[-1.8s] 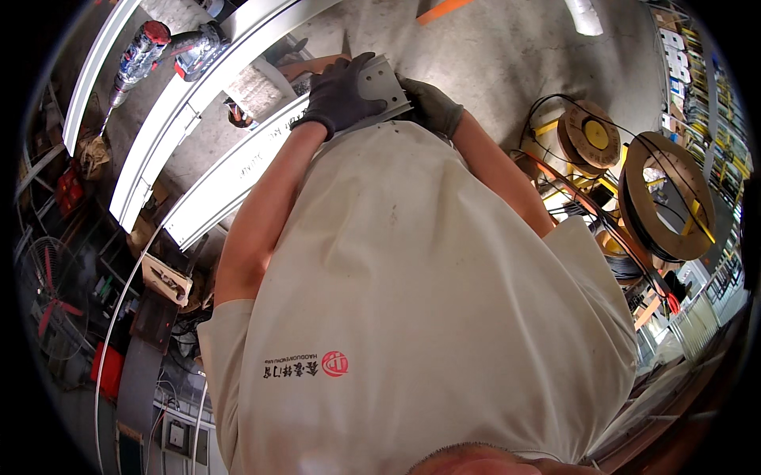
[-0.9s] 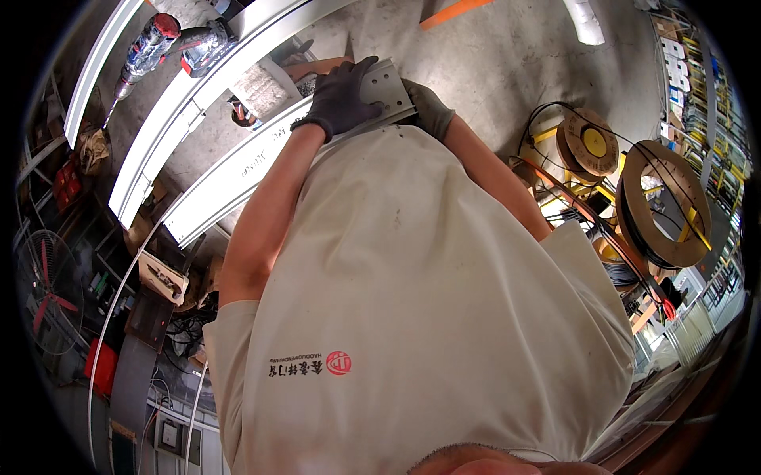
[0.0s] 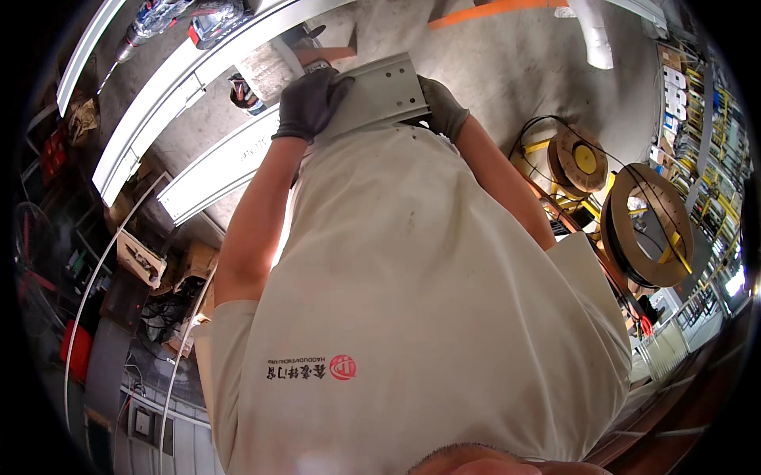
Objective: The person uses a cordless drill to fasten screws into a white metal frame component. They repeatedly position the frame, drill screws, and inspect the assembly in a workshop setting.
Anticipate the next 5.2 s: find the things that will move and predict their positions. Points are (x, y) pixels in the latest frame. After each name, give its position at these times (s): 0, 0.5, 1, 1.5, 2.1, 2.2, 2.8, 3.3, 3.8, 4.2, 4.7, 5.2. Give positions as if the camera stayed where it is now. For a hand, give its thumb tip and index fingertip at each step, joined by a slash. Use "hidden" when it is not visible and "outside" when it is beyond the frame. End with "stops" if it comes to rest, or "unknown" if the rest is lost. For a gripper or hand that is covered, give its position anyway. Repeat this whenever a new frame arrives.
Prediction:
short white metal profile with drilled holes: (291, 128) (299, 115) (226, 280) (242, 310) (239, 321) (228, 323) (202, 297) (241, 250) (281, 155) (325, 114) (324, 124) (325, 122)
left hand: (348, 85)/(336, 75) (295, 54)/(280, 49) (150, 280)/(102, 220) (167, 358)/(108, 268) (159, 351)/(113, 244) (155, 355)/(107, 257) (153, 296)/(106, 223) (169, 231)/(134, 185) (334, 78)/(312, 72) (374, 69)/(368, 59) (421, 114)/(428, 43) (417, 116)/(429, 54)
right hand: (405, 83)/(393, 84) (483, 11)/(432, 22) (499, 224)/(345, 31) (516, 338)/(309, 26) (560, 391)/(368, 50) (544, 373)/(394, 58) (426, 304)/(347, 120) (453, 115)/(387, 47) (452, 70)/(429, 71) (463, 68)/(448, 77) (451, 84)/(437, 93) (443, 86)/(425, 91)

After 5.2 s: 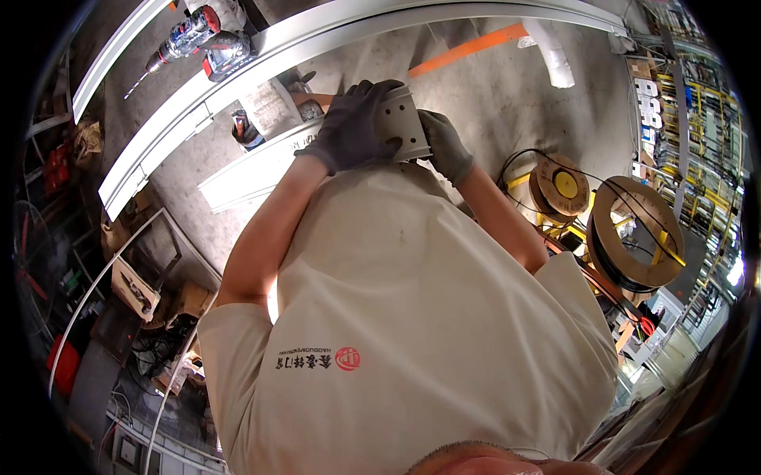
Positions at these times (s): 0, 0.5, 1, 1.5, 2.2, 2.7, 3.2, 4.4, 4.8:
left hand: (392, 140)/(398, 85) (387, 133)/(391, 87) (388, 127)/(383, 93) (384, 124)/(374, 92) (394, 141)/(384, 81) (394, 141)/(387, 83) (392, 142)/(390, 85) (384, 128)/(364, 97) (392, 134)/(379, 82)
right hand: (414, 115)/(399, 121) (422, 111)/(409, 117) (435, 111)/(419, 127) (421, 114)/(419, 140) (421, 111)/(414, 135) (420, 114)/(412, 136) (420, 115)/(412, 137) (419, 106)/(402, 110) (422, 104)/(402, 105)

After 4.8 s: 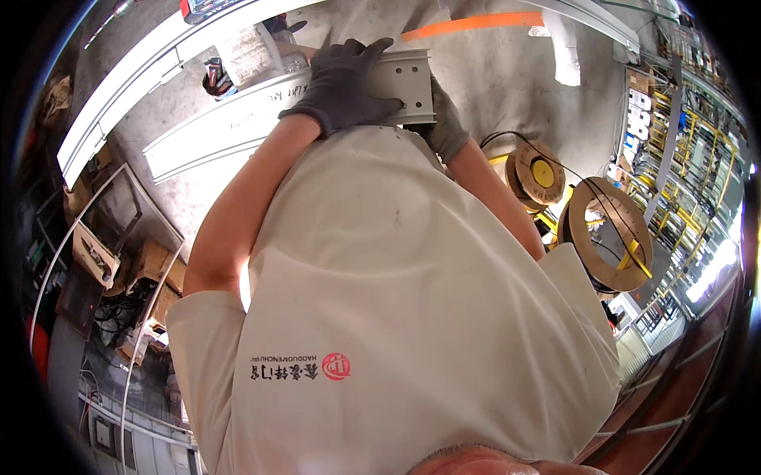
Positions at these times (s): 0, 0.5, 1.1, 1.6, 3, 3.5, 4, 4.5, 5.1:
short white metal profile with drilled holes: (288, 104) (286, 95) (287, 104) (253, 118) (264, 121) stops
red and blue cordless drill: (202, 7) (202, 7) (202, 7) (202, 7) (467, 124) (465, 118) (462, 113) stops
small metal connector bracket: hidden hidden (428, 99) (430, 90) (422, 83) stops
left hand: (391, 102)/(386, 41) (384, 102)/(378, 48) (374, 84)/(358, 54) (342, 70)/(313, 74) stops
right hand: (429, 73)/(404, 70) (413, 70)/(394, 85) (429, 68)/(427, 92) outside (444, 145)/(448, 128) (443, 136)/(450, 121) (444, 132)/(450, 112) (445, 129)/(448, 107) (446, 129)/(449, 104)

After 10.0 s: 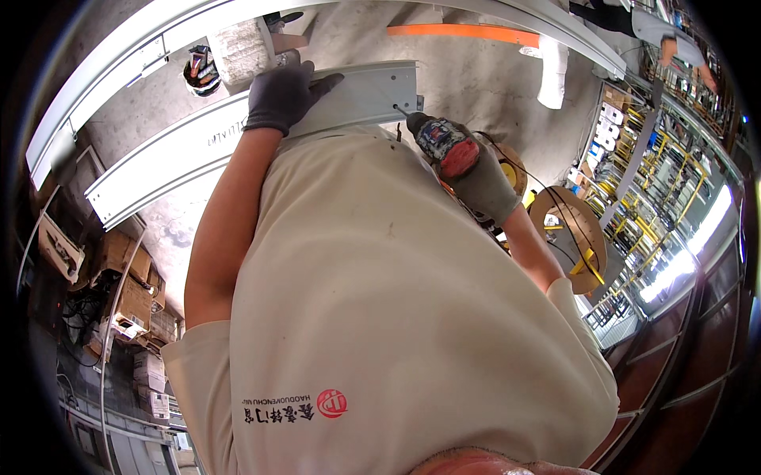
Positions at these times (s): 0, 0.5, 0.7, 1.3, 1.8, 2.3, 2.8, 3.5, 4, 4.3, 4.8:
short white metal profile with drilled holes: (250, 122) (248, 121) (246, 122) (232, 130) (231, 130) (229, 130) (246, 125) (266, 113) (264, 114) (263, 112) (273, 114)
red and blue cordless drill: (447, 146) (449, 143) (456, 142) outside outside outside stops
left hand: (337, 81)/(303, 79) (335, 80)/(302, 78) (336, 81)/(304, 78) (342, 79)/(312, 79) (347, 79)/(317, 81) (344, 80)/(315, 78) (337, 76)/(305, 78) (323, 79)/(296, 74) (320, 81)/(296, 68) (322, 84)/(300, 66) (387, 109)/(376, 56)
right hand: (434, 165)/(439, 131) (435, 166)/(440, 136) (442, 165)/(444, 141) outside outside outside (442, 16)/(450, 8) (421, 93)/(404, 96) (418, 103)/(406, 100) (412, 105)/(403, 101) (417, 101)/(406, 96)

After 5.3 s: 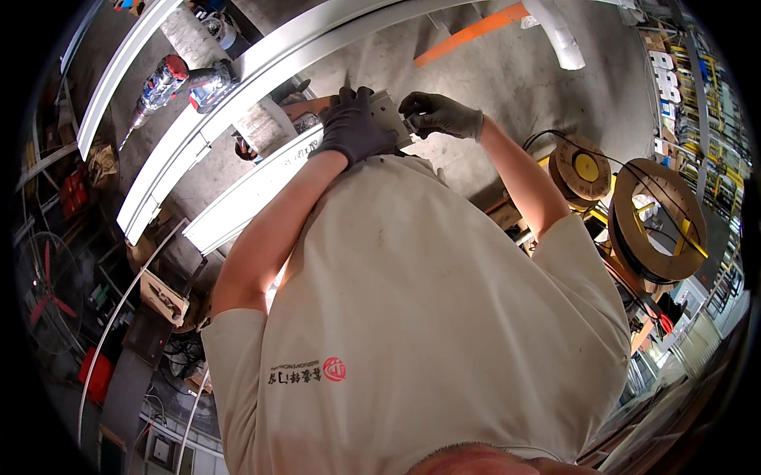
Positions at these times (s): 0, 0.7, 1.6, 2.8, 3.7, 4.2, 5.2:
short white metal profile with drilled holes: (295, 166) (291, 162) (291, 164) (289, 163) (289, 167) (288, 167) (266, 159)
left hand: (391, 139)/(364, 93) (394, 138)/(378, 96) (371, 128)/(362, 99) (378, 139)/(370, 92) (332, 122)/(315, 127) (335, 123)/(319, 119) (383, 143)/(373, 98)
right hand: (411, 121)/(402, 115) (412, 126)/(395, 123) (409, 127)/(395, 125) (406, 128)/(393, 124) (403, 109)/(388, 119) (402, 99)/(387, 118) (384, 103)/(371, 119)

